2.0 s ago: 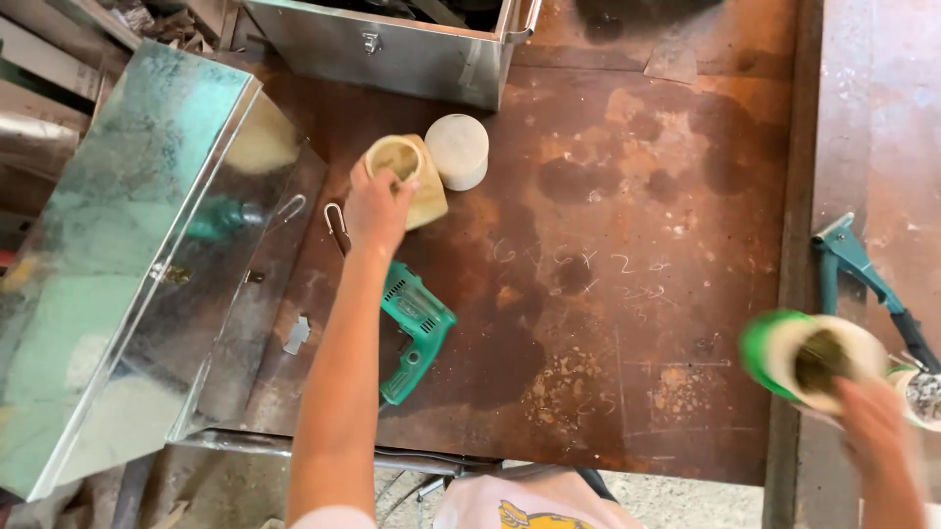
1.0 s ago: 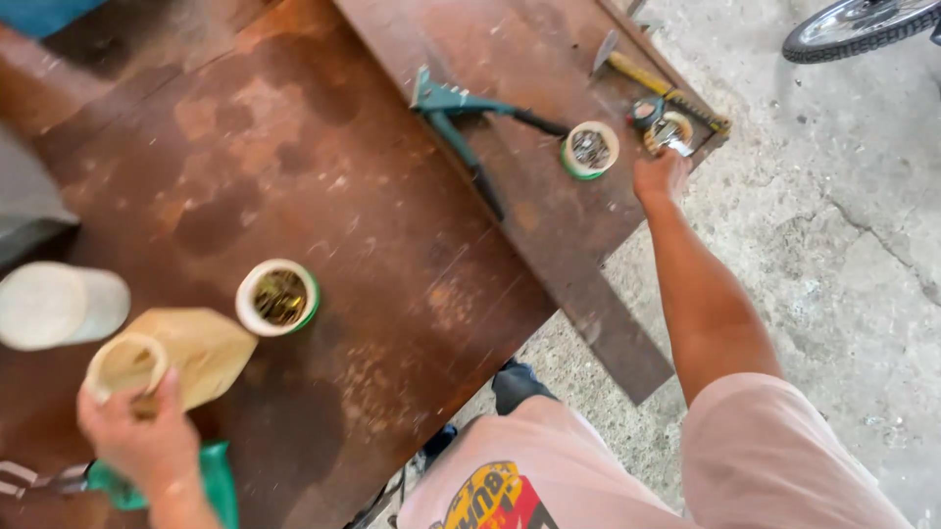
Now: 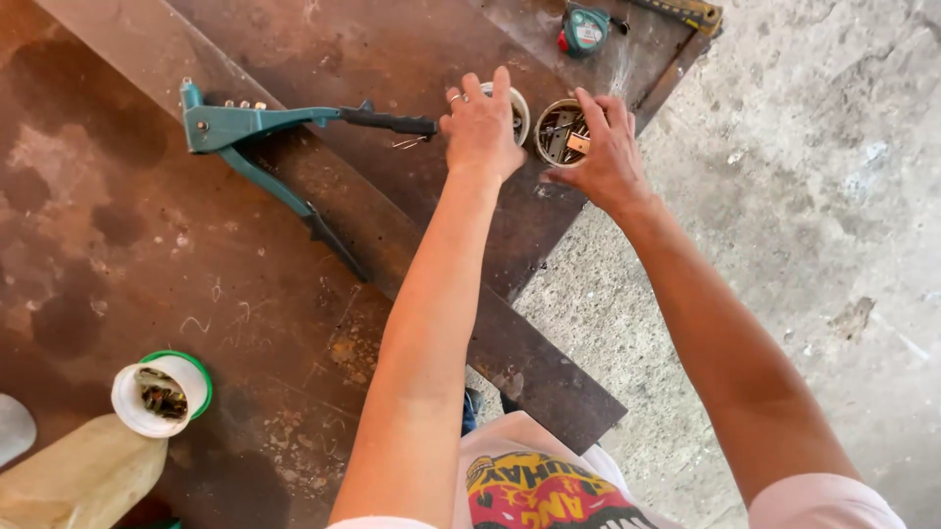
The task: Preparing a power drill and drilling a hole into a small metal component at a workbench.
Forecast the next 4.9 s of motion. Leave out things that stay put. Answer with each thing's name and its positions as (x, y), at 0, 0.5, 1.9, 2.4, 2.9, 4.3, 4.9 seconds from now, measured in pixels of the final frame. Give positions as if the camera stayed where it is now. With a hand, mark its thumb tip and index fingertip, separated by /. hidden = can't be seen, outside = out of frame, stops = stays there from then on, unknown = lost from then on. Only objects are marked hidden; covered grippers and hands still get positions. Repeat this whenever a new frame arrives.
small white cup of washers: (503, 118) (506, 152) outside stops
cream ribbed jar lid: (566, 134) (561, 141) (197, 503) stops
bunch of rivets and flat metal plates: (566, 137) (563, 144) (211, 484) stops
left hand: (499, 150)/(497, 73) (517, 186)/(498, 128) outside outside outside outside outside
right hand: (546, 180)/(577, 92) (553, 177)/(579, 102) (211, 516)/(184, 499) (243, 516)/(238, 503) outside outside outside

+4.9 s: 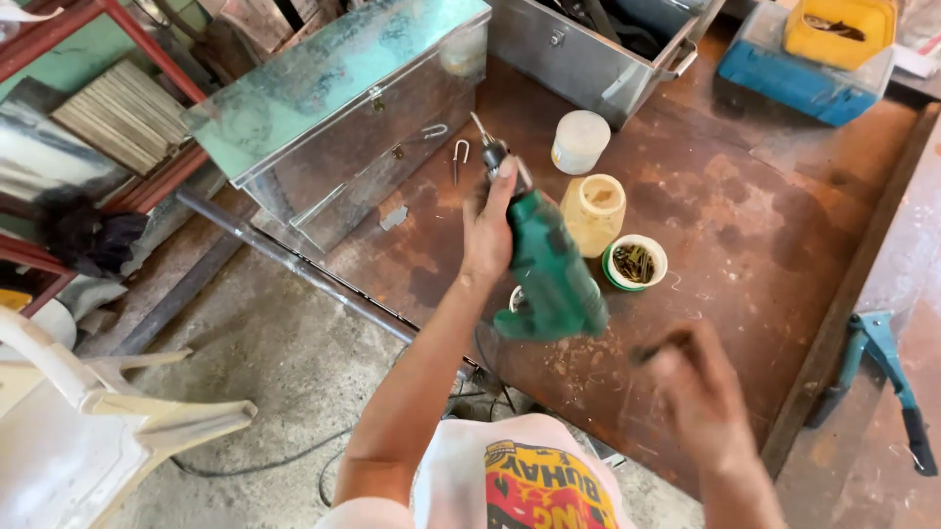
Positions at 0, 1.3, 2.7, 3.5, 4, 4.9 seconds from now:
green power drill: (550, 267) (557, 359) (530, 410) (518, 410) (514, 411) (514, 340)
black T-shaped chuck key: (654, 350) (603, 246) (588, 322) (595, 310) (587, 312) (563, 229)
thin silver drill bit: (478, 125) (557, 218) (567, 272) (554, 274) (525, 274) (529, 188)
left hand: (507, 177)/(522, 187) (565, 258)/(564, 255) (580, 352)/(570, 335) (553, 329)/(561, 324) (538, 335)/(543, 320) (533, 234)/(541, 240)
right hand: (642, 366)/(645, 355) (576, 214)/(580, 270) (582, 332)/(564, 326) (604, 312)/(588, 302) (569, 272)/(555, 280) (577, 178)/(559, 196)

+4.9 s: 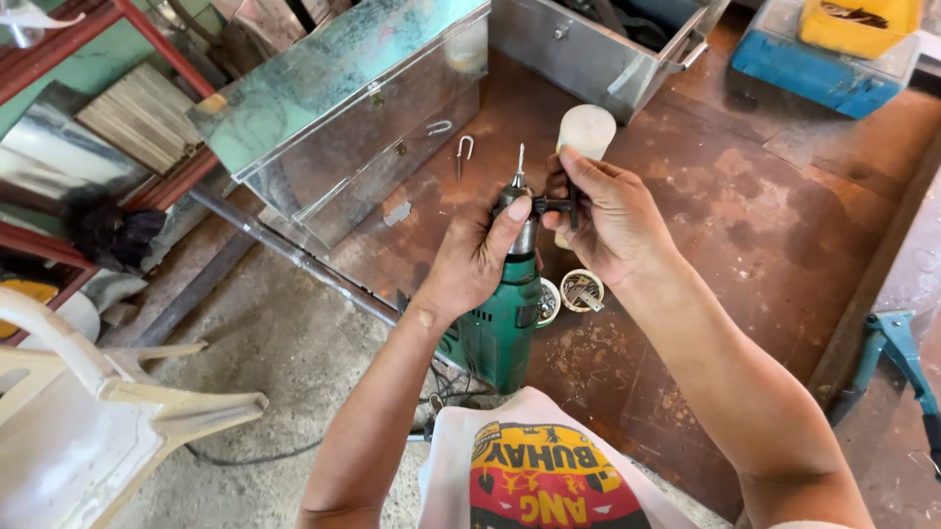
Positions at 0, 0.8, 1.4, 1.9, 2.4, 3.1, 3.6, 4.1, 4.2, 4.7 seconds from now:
green power drill: (501, 316) (495, 382) (552, 375) (505, 359) (510, 342) (534, 342) (541, 329) (542, 270) (543, 248) (522, 190)
black T-shaped chuck key: (559, 204) (575, 196) (586, 191) hidden hidden hidden hidden (675, 167) (667, 159) (630, 140)
thin silver drill bit: (520, 159) (524, 257) (538, 219) hidden hidden hidden hidden (658, 158) (650, 152) (619, 130)
left hand: (524, 208)/(534, 214) (513, 308)/(538, 285) (537, 318)/(543, 300) (473, 322)/(482, 312) (467, 317)/(476, 307) (469, 320)/(477, 305) (461, 313)/(471, 301) (466, 273)/(475, 279) (477, 251)/(479, 267) (505, 198)/(471, 203)
right hand: (575, 150)/(556, 169) (555, 324)/(540, 321) (553, 187)/(554, 208) (582, 277)/(588, 280) (543, 285)/(545, 294) (535, 308)/(541, 306) (593, 258)/(594, 251) (658, 164)/(656, 162) (650, 158)/(648, 156) (616, 139)/(617, 138)

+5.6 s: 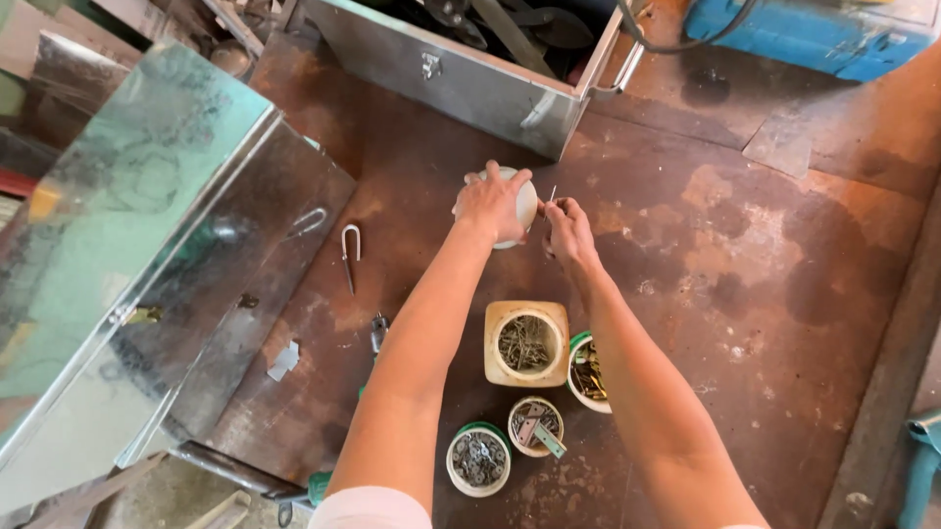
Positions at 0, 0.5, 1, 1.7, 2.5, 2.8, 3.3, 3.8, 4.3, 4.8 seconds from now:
cream ribbed jar lid: (535, 426) (535, 426) (535, 426) (535, 426) (535, 426) (535, 426) (535, 426) (535, 426) (535, 426) (532, 404)
bunch of rivets and flat metal plates: (538, 429) (538, 429) (538, 429) (538, 429) (538, 429) (538, 429) (538, 429) (538, 429) (538, 429) (534, 407)
thin silver drill bit: (551, 197) (558, 193) (546, 190) (536, 202) (508, 202) hidden hidden hidden hidden hidden
white round jar lid: (506, 201) (509, 215) (509, 209) (501, 222) (460, 174) (503, 199) (501, 200) stops
left hand: (522, 243)/(523, 178) (515, 263)/(529, 193) (535, 223)/(509, 165) (537, 246)/(493, 179) (499, 185)/(457, 149) (534, 236)/(520, 178) (527, 237)/(509, 178) (361, 396)/(348, 392) (393, 466)/(380, 460) (479, 459)/(461, 439)
right hand: (553, 201)/(549, 205) (551, 201)/(550, 206) (543, 204)/(541, 207) (534, 209)/(535, 212) (520, 207)/(519, 197) (547, 202)/(547, 201) (533, 209)/(543, 196) (618, 427)/(617, 411) (546, 424)/(555, 403) (553, 399)/(563, 397)

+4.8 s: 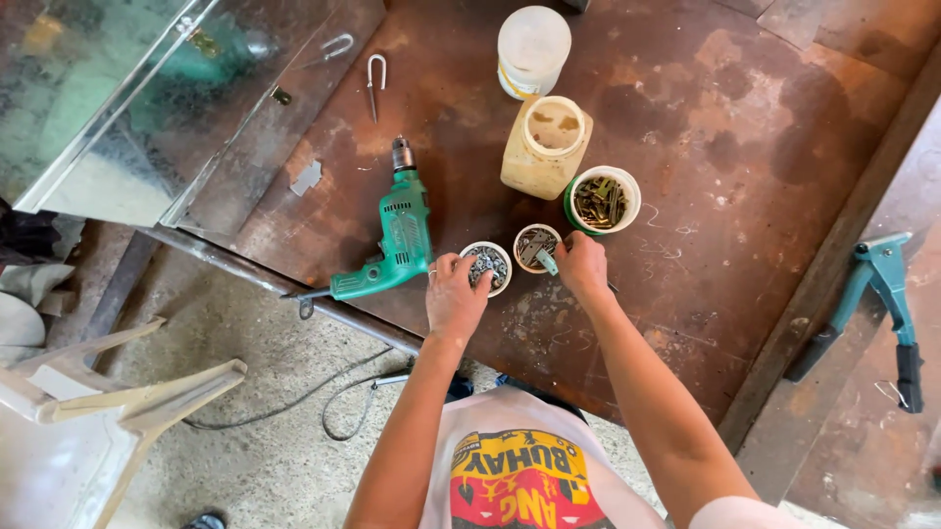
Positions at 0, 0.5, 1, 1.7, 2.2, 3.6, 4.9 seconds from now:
yellowed square plastic jar: (545, 147) (557, 136) (555, 143) (559, 153) (561, 159) (547, 152) (547, 150)
cream ribbed jar lid: (538, 248) (629, 132) (568, 85) (590, 101) (596, 113) (563, 99) (554, 115)
bunch of rivets and flat metal plates: (540, 251) (627, 138) (552, 105) (574, 113) hidden hidden hidden
left hand: (490, 280)/(475, 262) (605, 179)/(528, 97) (587, 136)/(541, 90) (559, 132)/(550, 90) (613, 139)/(572, 130) (573, 155)/(525, 96) (556, 167)/(521, 113)
right hand: (557, 248)/(566, 250) (654, 154)/(667, 130) (586, 119)/(597, 90) (612, 125)/(622, 107) (615, 134)/(612, 136) (580, 131)/(589, 110) (527, 139)/(569, 90)

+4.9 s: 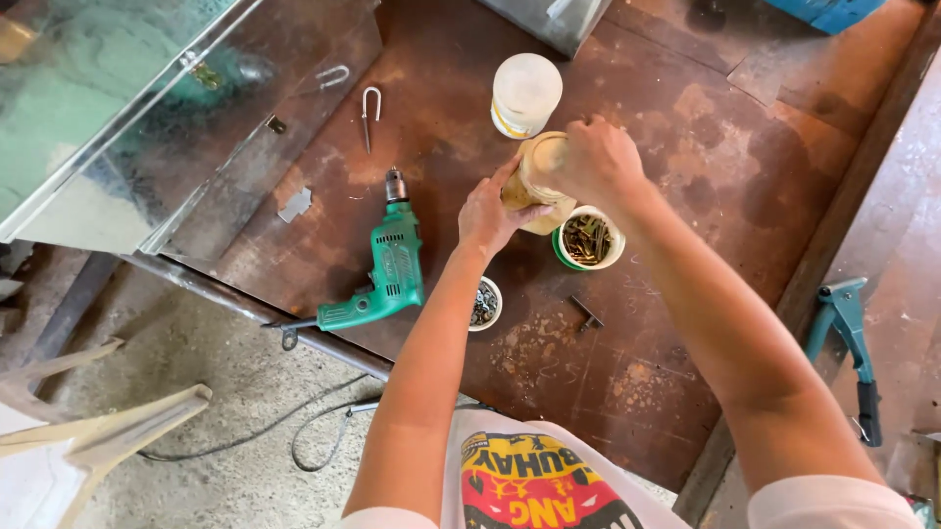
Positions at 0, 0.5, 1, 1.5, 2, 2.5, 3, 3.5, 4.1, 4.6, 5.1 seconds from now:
small white cup of washers: (482, 303) (482, 303) (469, 308) (536, 301) (527, 300) hidden hidden hidden hidden hidden hidden
green round lid: hidden hidden hidden (474, 291) (527, 294) (515, 289) (514, 290) (518, 290) (525, 309) stops
green power drill: (396, 256) (396, 256) (396, 256) (396, 256) (396, 256) (396, 256) (396, 256) (396, 256) (396, 256) (378, 298) (369, 308)
dark steel drill bit: hidden hidden hidden hidden hidden hidden (388, 235) (424, 233) (469, 232) (424, 186) (414, 204)
left hand: (549, 214)/(518, 159) (513, 225)/(493, 188) (447, 307)/(446, 310) (453, 301)/(446, 301) (540, 330)/(535, 334) (397, 239)/(399, 237) (365, 198)/(377, 195) (371, 210)/(378, 205) (414, 189)/(403, 199) (417, 232)/(390, 239) (429, 239)/(387, 248)
right hand: (525, 186)/(566, 144) (534, 148)/(589, 148) (490, 308)/(494, 310) (556, 306)/(555, 309) (559, 300)/(565, 272) (496, 304)/(498, 281) (490, 293)/(500, 279) (491, 304)/(495, 273) (477, 244)/(477, 228) (429, 175)/(431, 179) (414, 181)/(419, 195)

